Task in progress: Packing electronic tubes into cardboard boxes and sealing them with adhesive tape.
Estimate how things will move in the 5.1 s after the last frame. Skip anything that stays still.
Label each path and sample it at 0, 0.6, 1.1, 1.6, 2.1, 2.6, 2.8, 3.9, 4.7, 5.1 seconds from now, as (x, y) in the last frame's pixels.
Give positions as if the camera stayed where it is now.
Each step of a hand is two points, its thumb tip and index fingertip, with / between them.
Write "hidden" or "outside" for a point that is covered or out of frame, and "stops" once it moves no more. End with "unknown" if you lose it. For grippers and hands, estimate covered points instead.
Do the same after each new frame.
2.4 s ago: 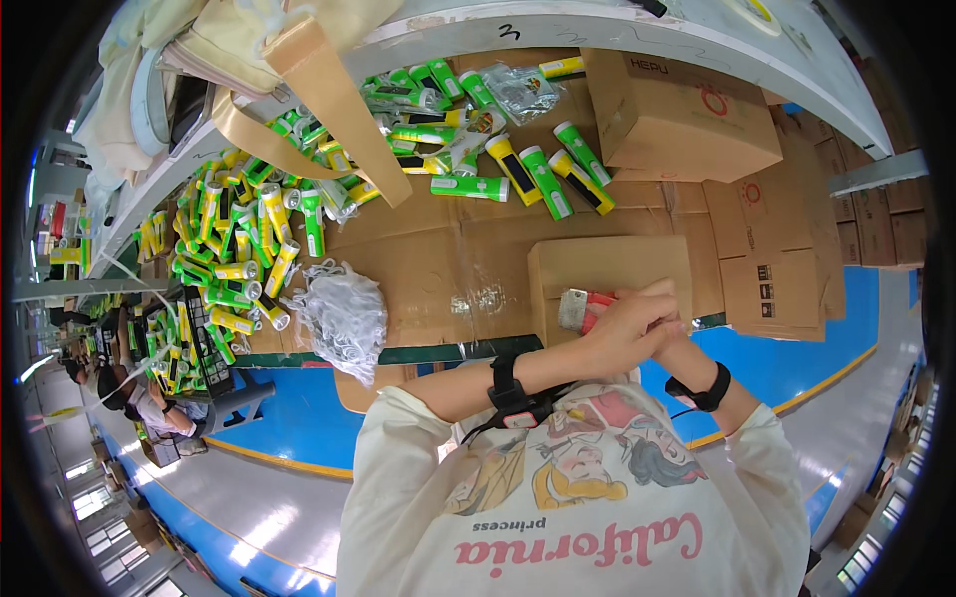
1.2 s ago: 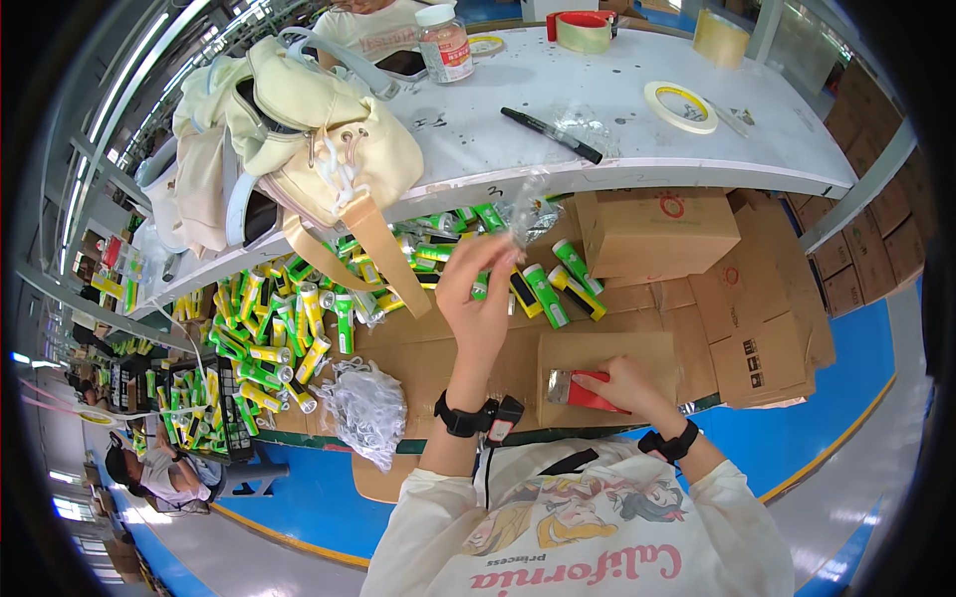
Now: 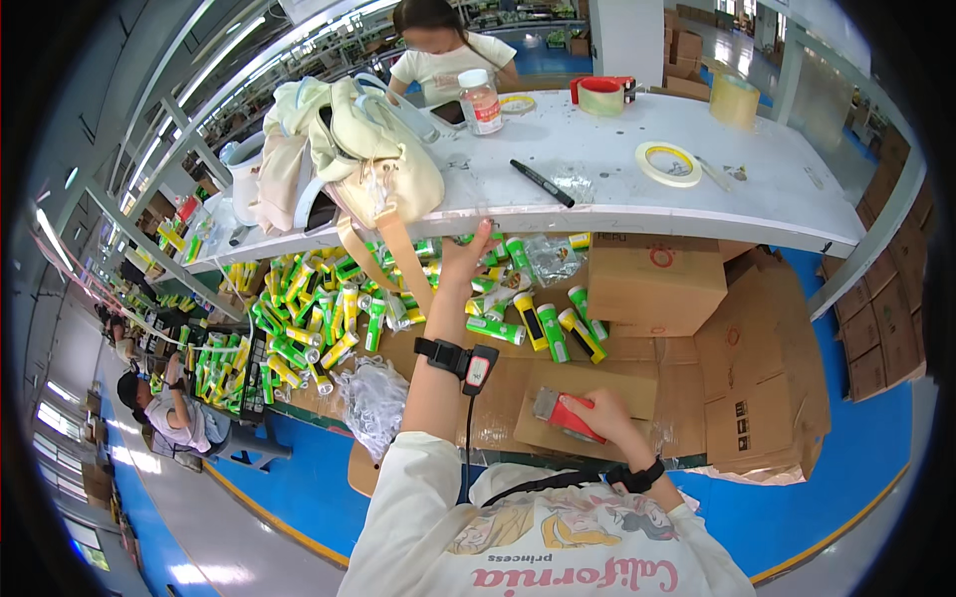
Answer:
red tape dispenser: (571, 413) (572, 421) (579, 419) (599, 412) (576, 411) (577, 409) (589, 408) (565, 419) (699, 434) (678, 431)
left hand: (491, 223)/(461, 228) (484, 262)/(475, 259) (521, 384)/(532, 402) (548, 401)/(544, 389) (535, 385)/(541, 406) (540, 390)/(538, 398) (518, 385)/(514, 397) (574, 374)/(579, 375) (563, 379)/(565, 379) (570, 373)/(574, 375)
right hand: (565, 402)/(580, 412) (567, 407)/(578, 419) (575, 409)/(587, 423) (599, 397)/(602, 408) (571, 402)/(585, 407) (572, 404)/(594, 409) (584, 403)/(605, 402) (560, 413)/(588, 417) (693, 435)/(718, 433) (671, 429)/(681, 435)

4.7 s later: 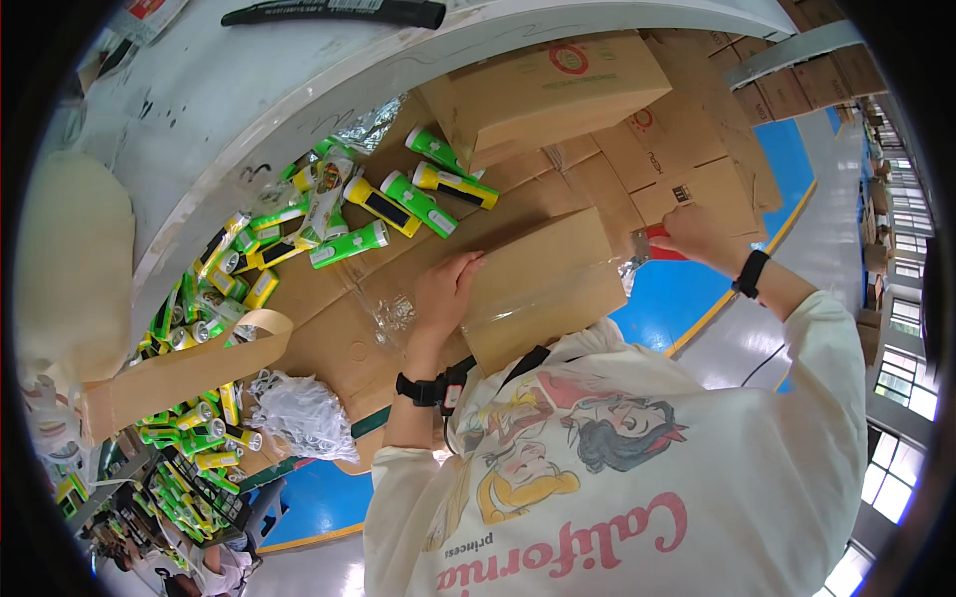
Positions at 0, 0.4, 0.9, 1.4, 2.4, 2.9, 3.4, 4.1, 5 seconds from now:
small brown cardboard box: (541, 288) (553, 284) (553, 306) (550, 296) (566, 197) (556, 201) stops
red tape dispenser: (657, 242) (625, 240) (636, 226) (629, 251) stops
left hand: (478, 263)/(478, 258) (482, 252)/(484, 246) (485, 279)/(469, 241) (488, 298)/(465, 262) (516, 301)/(494, 271) (467, 369)/(452, 361) (499, 463)/(503, 462) (440, 465)/(441, 467) (383, 479)/(382, 480)
right hand: (653, 246)/(676, 234) (617, 242)/(629, 242) (623, 223)/(641, 229) (564, 293)/(557, 262) (624, 238)/(639, 208) (623, 227)/(647, 192) (456, 334)/(426, 324) (428, 334)/(401, 328) (428, 312)/(414, 303)

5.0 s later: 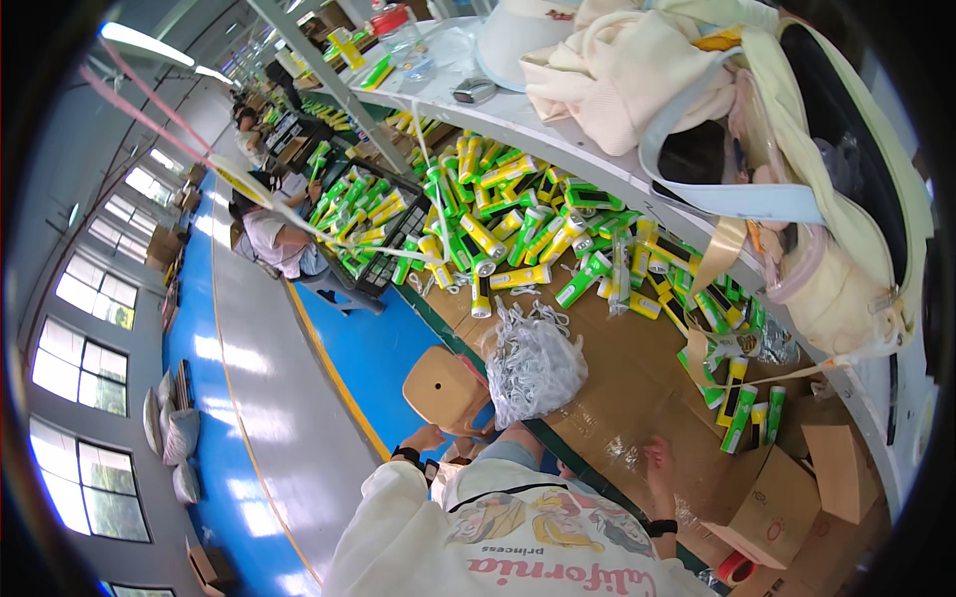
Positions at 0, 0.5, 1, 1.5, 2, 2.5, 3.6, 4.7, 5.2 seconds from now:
left hand: (447, 440)/(442, 436) (451, 366)/(445, 361) (431, 319)/(431, 316) (422, 290)/(418, 286) (501, 514)/(514, 500) (472, 516)/(484, 505) (474, 467)/(480, 455) (459, 384)/(461, 374) (451, 332)/(453, 325)
right hand: (648, 451)/(651, 437) (625, 507)/(629, 500) (463, 502)/(471, 502) (464, 464)/(462, 462) (478, 492)/(482, 497) (449, 475)/(449, 487) (531, 510)/(531, 507) (521, 483)/(517, 482) (473, 434)/(474, 438)

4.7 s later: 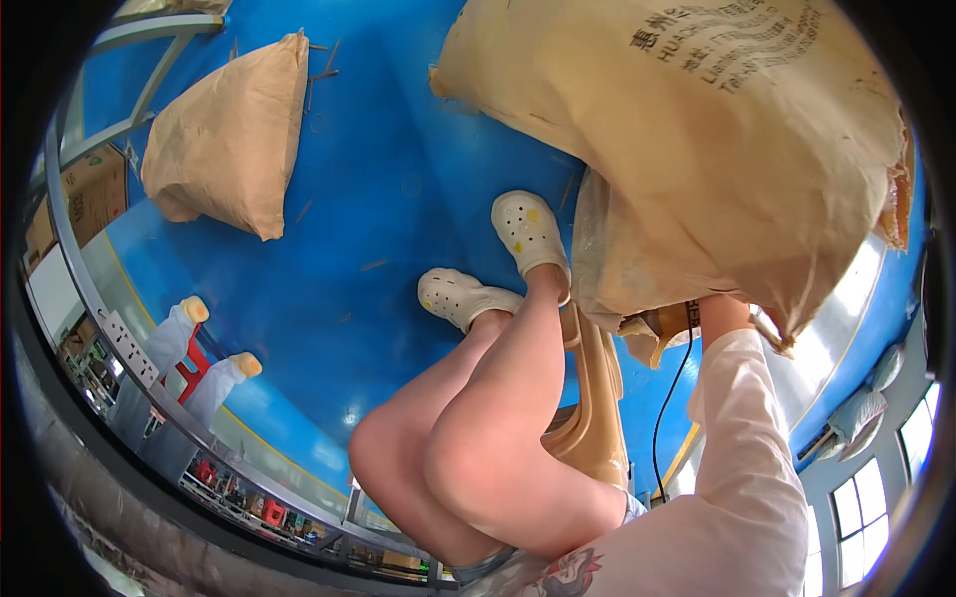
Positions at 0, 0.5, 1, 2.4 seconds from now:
bundle of clear plastic bags: hidden hidden (665, 366) (108, 489)
left hand: (488, 578)/(483, 563) (456, 590)/(454, 577) (435, 595)/(433, 594) (435, 577)/(443, 572)
right hand: (534, 390)/(538, 420) (590, 372)/(594, 366) (695, 370)/(681, 362) (133, 498)/(110, 466)

